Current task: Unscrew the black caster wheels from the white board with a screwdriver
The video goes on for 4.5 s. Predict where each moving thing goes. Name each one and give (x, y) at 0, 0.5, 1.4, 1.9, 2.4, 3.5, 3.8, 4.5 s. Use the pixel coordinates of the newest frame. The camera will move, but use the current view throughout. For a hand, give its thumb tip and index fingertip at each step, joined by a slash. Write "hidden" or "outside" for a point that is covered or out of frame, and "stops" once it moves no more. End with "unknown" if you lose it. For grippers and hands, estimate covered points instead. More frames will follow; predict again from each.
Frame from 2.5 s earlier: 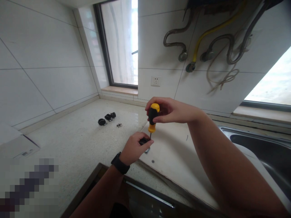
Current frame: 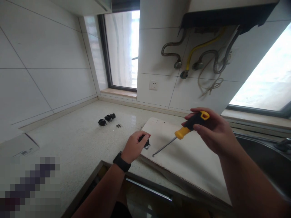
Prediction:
yellow and black screwdriver: (184, 130) (192, 156) (190, 154) (188, 157) (187, 155) (176, 133) (169, 132) (159, 128)
white board: (189, 155) (189, 155) (189, 155) (189, 155) (189, 155) (185, 150) (184, 151) (186, 153)
small dark screw: (153, 156) (152, 168) (116, 132) hidden hidden hidden hidden hidden
left hand: (148, 135)/(151, 137) (148, 166)/(152, 165) (117, 132)/(117, 133) (117, 128)/(117, 125) (117, 127)/(117, 123) (141, 146)/(140, 137) (138, 140)/(139, 137) (134, 139)/(137, 138)
right hand: (192, 126)/(192, 110) (206, 149)/(207, 140) (201, 148)/(202, 143) (200, 150)/(201, 145) (198, 149)/(199, 144) (183, 129)/(190, 120) (172, 128)/(180, 117) (154, 125)/(166, 117)

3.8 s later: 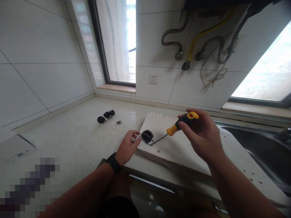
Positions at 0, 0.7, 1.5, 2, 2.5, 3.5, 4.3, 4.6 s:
yellow and black screwdriver: (175, 128) (164, 125) (157, 122) (157, 122) (158, 123) (155, 123) (150, 125) (152, 124)
white board: (189, 146) (189, 148) (186, 151) stops
left hand: (140, 137)/(140, 134) (135, 137)/(138, 135) (151, 135)/(155, 130) (156, 135)/(158, 135) (156, 135)/(155, 135) (154, 137)/(156, 134) (154, 138)/(152, 137) (154, 137)/(151, 136)
right hand: (178, 124)/(186, 112) (157, 121)/(171, 112) (156, 121)/(150, 102) (157, 119)/(156, 100) (154, 118)/(159, 110) (151, 119)/(155, 108) (146, 123)/(148, 108) (144, 120)/(152, 109)

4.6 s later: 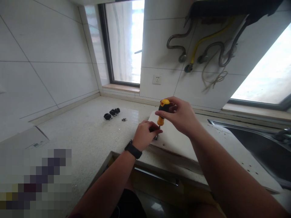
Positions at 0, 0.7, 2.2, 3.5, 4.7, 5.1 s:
left hand: (161, 131)/(159, 130) (162, 128)/(163, 128) (161, 127)/(161, 126) (163, 128)/(164, 127) (163, 127)/(164, 127) (163, 127)/(160, 127)
right hand: (155, 113)/(161, 104) (156, 114)/(161, 105) (158, 111)/(161, 101) (157, 109)/(162, 103) (159, 111)/(163, 103) (163, 113)/(161, 100)

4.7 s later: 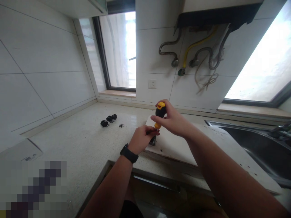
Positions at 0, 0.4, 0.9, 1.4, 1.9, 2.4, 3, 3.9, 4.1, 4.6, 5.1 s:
yellow and black screwdriver: (159, 119) (158, 119) (158, 119) (159, 119) (157, 119) (161, 122) (170, 124) (199, 143) (200, 145) (206, 149) (217, 156)
black caster wheel: (152, 139) (152, 139) (151, 137) (153, 139) (152, 139) (152, 139) (149, 133) (145, 135) stops
small dark screw: hidden hidden hidden hidden hidden hidden (159, 144) (168, 156) (171, 160) (163, 157) (118, 128)
left hand: (158, 132)/(160, 132) (159, 132)/(156, 133) (159, 131)/(159, 130) (160, 132)/(156, 133) (160, 130)/(160, 130) (162, 132)/(158, 133) (161, 131)/(160, 128) (167, 164)/(167, 155) (174, 167)/(171, 158) (163, 159)/(162, 159) (119, 128)/(118, 128)
right hand: (153, 117)/(156, 108) (157, 118)/(154, 106) (156, 117)/(155, 106) (151, 113)/(156, 107) (153, 116)/(157, 105) (155, 113)/(156, 105) (165, 113)/(167, 111) (211, 124)/(210, 131) (213, 127)/(212, 133) (220, 131)/(217, 138) (228, 138)/(228, 143)

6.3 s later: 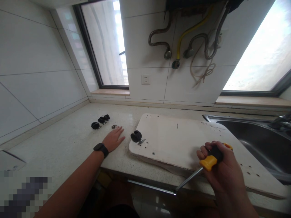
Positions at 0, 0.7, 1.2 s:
pile of small dark screws: (114, 127) (111, 124) (106, 123)
left hand: (124, 136)/(124, 129) (123, 130)/(120, 125) (119, 126)/(117, 123)

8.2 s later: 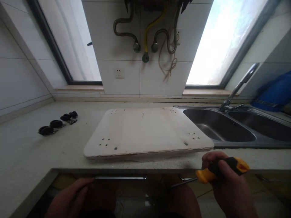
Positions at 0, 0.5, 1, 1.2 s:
yellow and black screwdriver: (210, 174) (162, 136) (111, 123) (109, 123)
left hand: (85, 188)/(89, 180) (82, 170)/(91, 168) (107, 137)/(115, 135) (108, 139)/(116, 137)
right hand: (212, 159)/(211, 159) (166, 122)/(180, 119) (101, 110)/(121, 104) (97, 110)/(118, 103)

